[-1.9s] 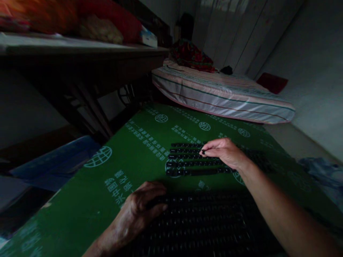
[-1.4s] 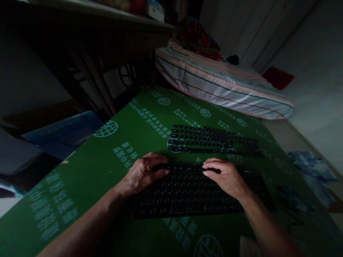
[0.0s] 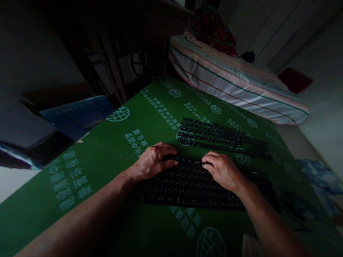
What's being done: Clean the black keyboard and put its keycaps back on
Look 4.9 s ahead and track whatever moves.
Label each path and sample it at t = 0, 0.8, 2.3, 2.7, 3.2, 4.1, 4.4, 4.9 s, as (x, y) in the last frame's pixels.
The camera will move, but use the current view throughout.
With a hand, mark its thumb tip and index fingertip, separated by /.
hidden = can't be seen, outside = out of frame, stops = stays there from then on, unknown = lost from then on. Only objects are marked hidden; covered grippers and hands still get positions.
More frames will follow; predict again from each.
right hand: (204, 165)/(201, 167) (206, 164)/(203, 165) (204, 165)/(203, 167) (205, 165)/(204, 166) (204, 172)/(200, 164) (205, 172)/(202, 164) (210, 168)/(207, 159) (204, 168)/(200, 163)

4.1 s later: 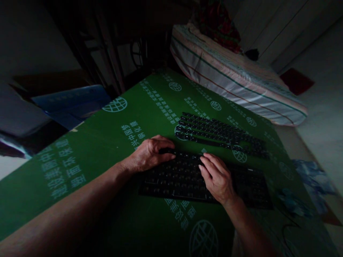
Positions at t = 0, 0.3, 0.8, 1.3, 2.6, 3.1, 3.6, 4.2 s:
black keycap: hidden hidden hidden hidden (211, 118) (208, 118) (210, 113) (215, 162)
right hand: (202, 166)/(199, 159) (207, 164)/(204, 154) (200, 163)/(197, 158) (202, 161)/(199, 155) (213, 118)/(210, 118) (210, 119)/(207, 120) (210, 116)/(207, 115) (215, 165)/(212, 163)

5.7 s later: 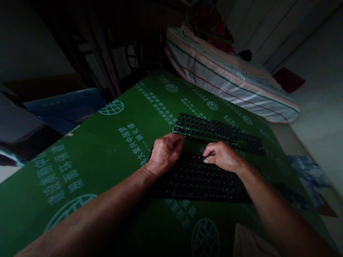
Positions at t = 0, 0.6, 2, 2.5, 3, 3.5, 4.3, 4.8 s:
left hand: (181, 141)/(185, 140) (184, 143)/(187, 142) (185, 146)/(188, 147) (185, 146)/(188, 147) (186, 147)/(189, 147) (186, 148)/(189, 149) (198, 167)/(206, 161) (199, 167)/(206, 160)

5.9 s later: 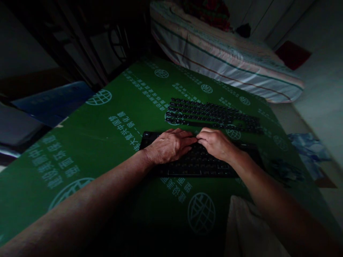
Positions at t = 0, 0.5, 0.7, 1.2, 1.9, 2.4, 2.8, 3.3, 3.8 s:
left hand: (191, 148)/(197, 142) (191, 147)/(197, 141) (191, 147)/(197, 142) (189, 146)/(190, 137) (176, 127)/(177, 131) (173, 124)/(174, 125) stops
right hand: (199, 140)/(197, 142) (199, 148)/(195, 139) (199, 148)/(195, 139) (201, 148)/(197, 139) (198, 148)/(195, 139) (197, 148)/(195, 139) (196, 149)/(195, 139) (194, 149)/(193, 138) (193, 149)/(192, 139)

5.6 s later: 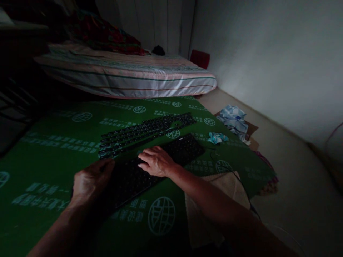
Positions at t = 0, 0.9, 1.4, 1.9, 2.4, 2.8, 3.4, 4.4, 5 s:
right hand: (139, 166)/(141, 162) (139, 165)/(141, 161) (139, 165)/(141, 161) (139, 166)/(141, 162) (139, 169)/(137, 164) (141, 169)/(136, 165) (140, 171)/(135, 165) (150, 160)/(142, 157) (150, 160)/(142, 158)

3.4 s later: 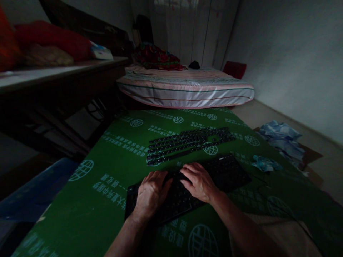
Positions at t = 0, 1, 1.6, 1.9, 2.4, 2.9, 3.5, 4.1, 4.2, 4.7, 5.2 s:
black keycap: hidden hidden hidden hidden hidden hidden (182, 134) (181, 134) (181, 134) (181, 133) (186, 159)
right hand: (183, 180)/(178, 173) (193, 171)/(186, 167) (192, 171)/(185, 168) (189, 161)/(184, 159) (182, 155)/(177, 157) (189, 154)/(185, 155) (185, 133)/(183, 134) (182, 135)/(180, 135) (182, 135)/(180, 135) (182, 133)/(181, 134) (187, 160)/(185, 162)

